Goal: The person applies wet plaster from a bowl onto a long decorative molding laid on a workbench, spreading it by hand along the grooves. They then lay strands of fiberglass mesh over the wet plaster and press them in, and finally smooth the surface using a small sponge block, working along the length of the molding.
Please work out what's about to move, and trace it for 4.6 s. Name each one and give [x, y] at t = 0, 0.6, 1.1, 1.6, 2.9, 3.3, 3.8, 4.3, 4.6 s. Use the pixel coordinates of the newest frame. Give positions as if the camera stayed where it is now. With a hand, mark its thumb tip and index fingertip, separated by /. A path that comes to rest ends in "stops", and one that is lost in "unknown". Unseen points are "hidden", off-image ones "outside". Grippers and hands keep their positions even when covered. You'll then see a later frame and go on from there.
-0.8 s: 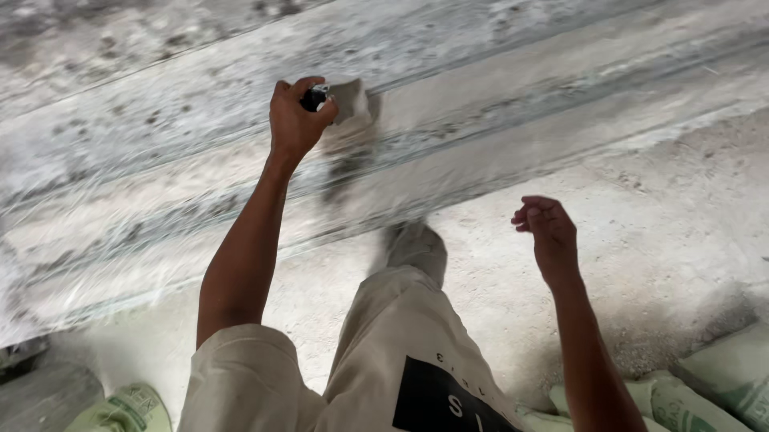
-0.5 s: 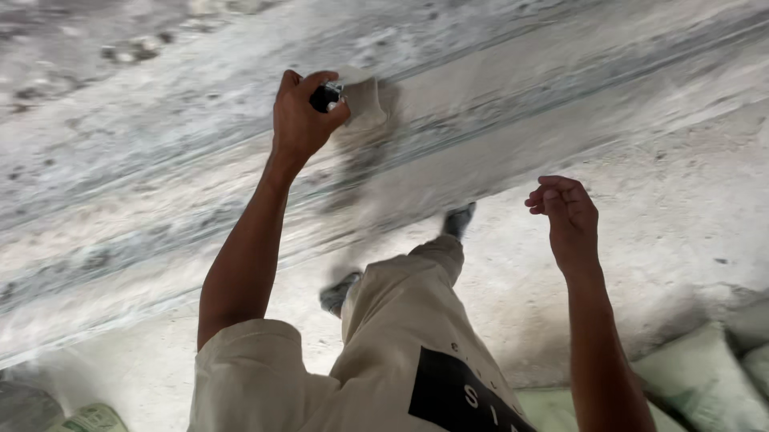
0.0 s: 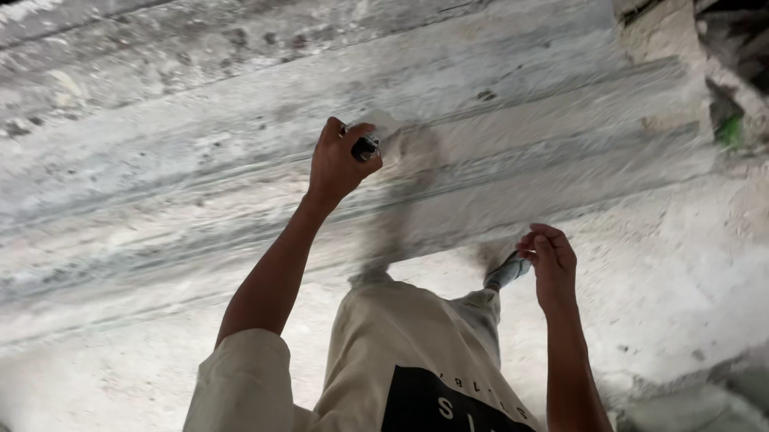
small rectangular plastic scoop: [373, 136] [545, 89] [658, 61] [558, 70] outside outside outside outside outside
left hand: [375, 160]/[368, 131] [545, 111]/[547, 83] [646, 93]/[660, 62] [578, 97]/[561, 72] outside outside outside outside outside
right hand: [540, 239]/[533, 229] [723, 200]/[710, 192] [747, 207]/[732, 200] [677, 176]/[661, 171] [148, 341]/[148, 344] outside outside outside outside

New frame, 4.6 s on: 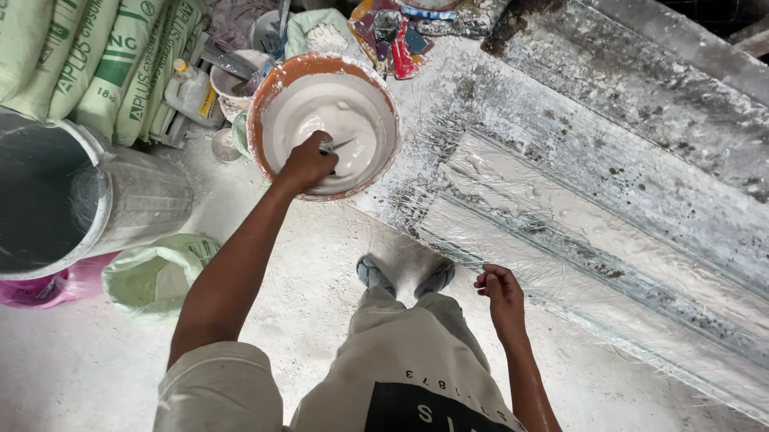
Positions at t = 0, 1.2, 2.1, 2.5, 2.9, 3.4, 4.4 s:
small rectangular plastic scoop: [333, 149] [423, 203] [516, 243] [662, 311] outside outside outside
left hand: [331, 160]/[329, 140] [409, 203]/[404, 190] [511, 244]/[509, 225] [658, 313]/[660, 293] outside outside outside
right hand: [490, 275]/[484, 268] [577, 372]/[573, 361] [604, 421]/[601, 408] outside outside outside outside

